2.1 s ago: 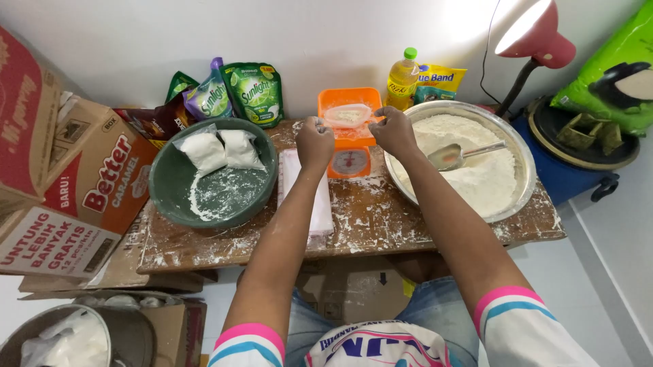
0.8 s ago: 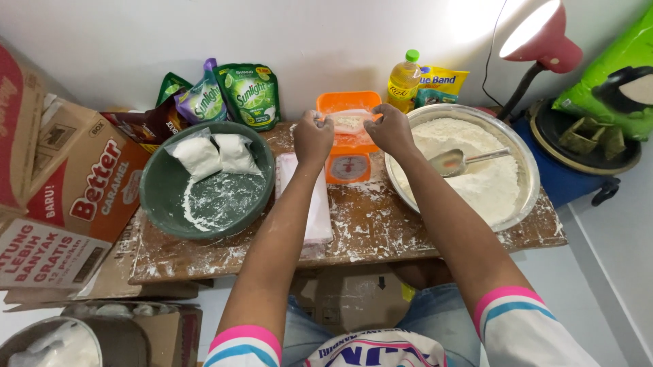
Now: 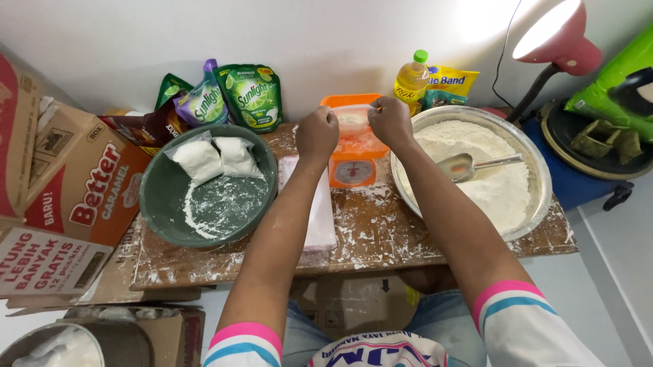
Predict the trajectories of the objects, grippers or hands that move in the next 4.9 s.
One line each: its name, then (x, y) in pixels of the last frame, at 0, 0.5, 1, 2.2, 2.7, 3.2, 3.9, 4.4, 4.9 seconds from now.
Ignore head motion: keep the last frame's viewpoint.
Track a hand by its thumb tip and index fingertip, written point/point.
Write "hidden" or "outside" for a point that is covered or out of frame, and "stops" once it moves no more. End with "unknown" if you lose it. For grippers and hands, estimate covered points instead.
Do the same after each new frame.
clear plastic bag of flour: (353, 120) (367, 112) (451, 118) (432, 161) (429, 157) (433, 157) (435, 162) (431, 160) (428, 160)
left hand: (328, 116)/(331, 127) (343, 103)/(341, 116) (428, 108)/(422, 122) (423, 162)/(422, 171) (425, 166)/(419, 162) (418, 162)/(417, 167) (415, 160)/(413, 162) (416, 162)/(415, 157) (413, 167)/(415, 158)
right hand: (370, 110)/(370, 110) (386, 98)/(386, 100) (479, 103)/(474, 102) (434, 157)/(443, 150) (438, 161)/(435, 155) (436, 164)/(444, 159) (507, 162)/(521, 163) (475, 157)/(475, 165) (483, 163)/(478, 168)

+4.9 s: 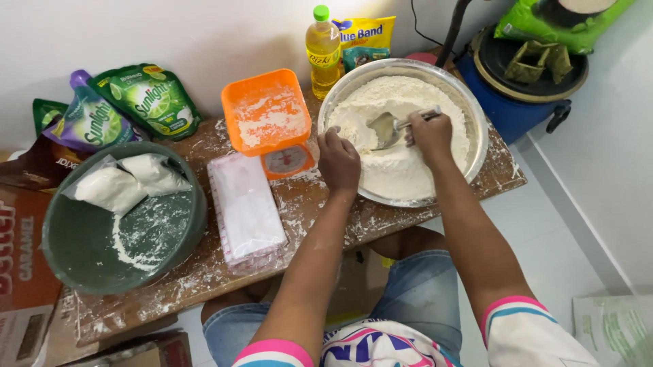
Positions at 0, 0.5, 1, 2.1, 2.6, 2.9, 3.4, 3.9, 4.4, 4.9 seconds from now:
metal flour scoop: (390, 128) (406, 122) (418, 113) (367, 121) (408, 105) (386, 128) (382, 130) (391, 129) (390, 128) (399, 133)
right hand: (410, 119)/(407, 125) (439, 112)/(440, 121) (464, 105)/(460, 115) (379, 102)/(381, 103) (432, 91)/(436, 90) (401, 118)/(405, 118) (395, 119)/(400, 120) (418, 120)/(434, 113) (402, 119)/(416, 99) (361, 127)/(366, 120)

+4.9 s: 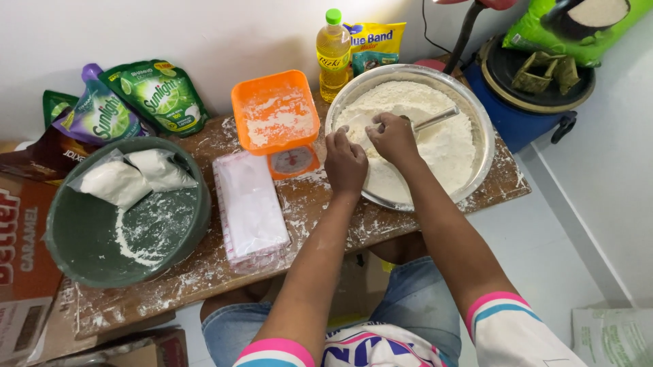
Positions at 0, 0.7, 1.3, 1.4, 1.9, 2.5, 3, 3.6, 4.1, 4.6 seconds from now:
clear plastic bag of flour: (361, 131) (359, 133) (367, 129) (370, 124) (385, 84) (389, 80) (335, 76) (272, 84) (266, 89) (268, 93)
left hand: (351, 147)/(347, 129) (349, 145)/(344, 126) (357, 144)/(350, 140) (358, 138)/(352, 140) (355, 70)/(353, 73) (356, 63)/(354, 67) (299, 61)/(300, 63) (232, 75)/(235, 79) (228, 78)/(231, 82) (229, 81)/(232, 84)
right hand: (369, 129)/(374, 122) (368, 123)/(373, 118) (375, 106)/(372, 103) (381, 102)/(378, 99) (410, 63)/(409, 63) (414, 60)/(411, 61) (358, 50)/(362, 50) (290, 60)/(294, 61) (286, 62)/(290, 63) (283, 67)/(288, 69)

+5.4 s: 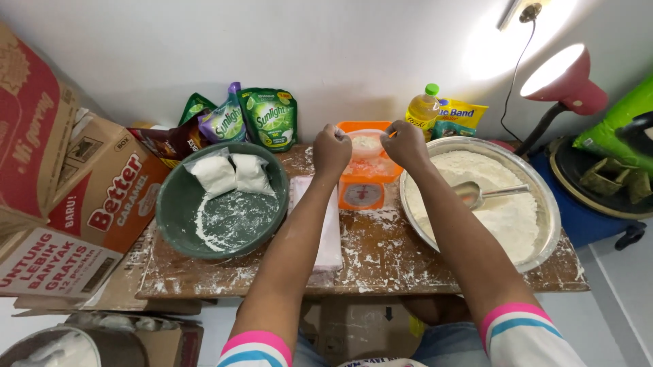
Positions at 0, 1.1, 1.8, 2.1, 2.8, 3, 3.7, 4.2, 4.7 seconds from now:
left hand: (343, 138)/(343, 138) (360, 218)/(354, 203) (361, 293)/(355, 265) (361, 298)/(354, 269) (362, 303)/(351, 274) (364, 299)/(353, 273) stops
right hand: (383, 136)/(386, 135) (384, 211)/(389, 194) (373, 284)/(381, 257) (374, 290)/(381, 261) (378, 293)/(383, 268) (376, 291)/(381, 266) (373, 279)/(380, 256) stops

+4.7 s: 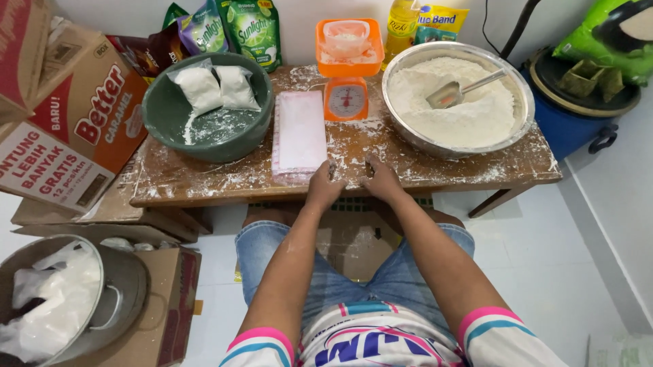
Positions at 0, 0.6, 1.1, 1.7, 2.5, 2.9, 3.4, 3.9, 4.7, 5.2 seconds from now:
clear plastic bag of flour: (346, 39) (346, 39) (346, 39) (346, 39) (346, 39) (346, 39) (346, 39) (349, 32) (348, 36) outside
left hand: (348, 184)/(339, 168) (347, 185)/(337, 168) (348, 186)/(338, 168) (347, 185)/(338, 167) (351, 161)/(338, 146) (355, 84)/(340, 73) (348, 51)/(334, 48) (339, 13)/(327, 6) (331, 15)/(330, 26) outside
right hand: (361, 181)/(366, 161) (362, 181)/(366, 159) (363, 181)/(367, 160) (363, 182)/(366, 161) (359, 154)/(364, 139) (365, 86)/(375, 62) (366, 49)/(374, 27) (362, 23)/(372, 4) (363, 25)/(361, 22) outside

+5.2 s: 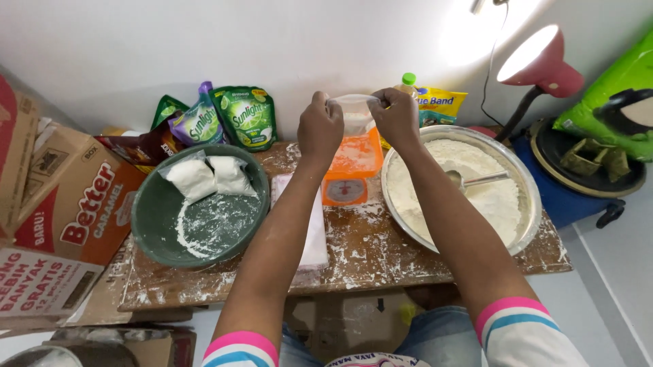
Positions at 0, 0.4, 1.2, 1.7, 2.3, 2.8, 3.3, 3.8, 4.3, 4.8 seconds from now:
clear plastic bag of flour: (355, 114) (420, 129) (441, 164) (413, 176) (415, 179) stops
metal flour scoop: (458, 182) (458, 182) (458, 182) (458, 182) (458, 182) (458, 182) (452, 185) (448, 187) (449, 186) (441, 187)
left hand: (331, 105)/(329, 111) (403, 119)/(397, 125) (436, 162)/(432, 167) (409, 176)/(403, 174) (405, 180)/(404, 185) (406, 180)/(405, 186) (406, 179)/(405, 184) stops
right hand: (373, 103)/(371, 101) (441, 116)/(439, 111) (456, 148)/(451, 142) (423, 163)/(420, 158) (427, 173)/(427, 168) (426, 172)/(427, 165) (483, 174)/(509, 175) (471, 181)/(468, 188) (481, 180)/(478, 186) (466, 181)/(465, 189)

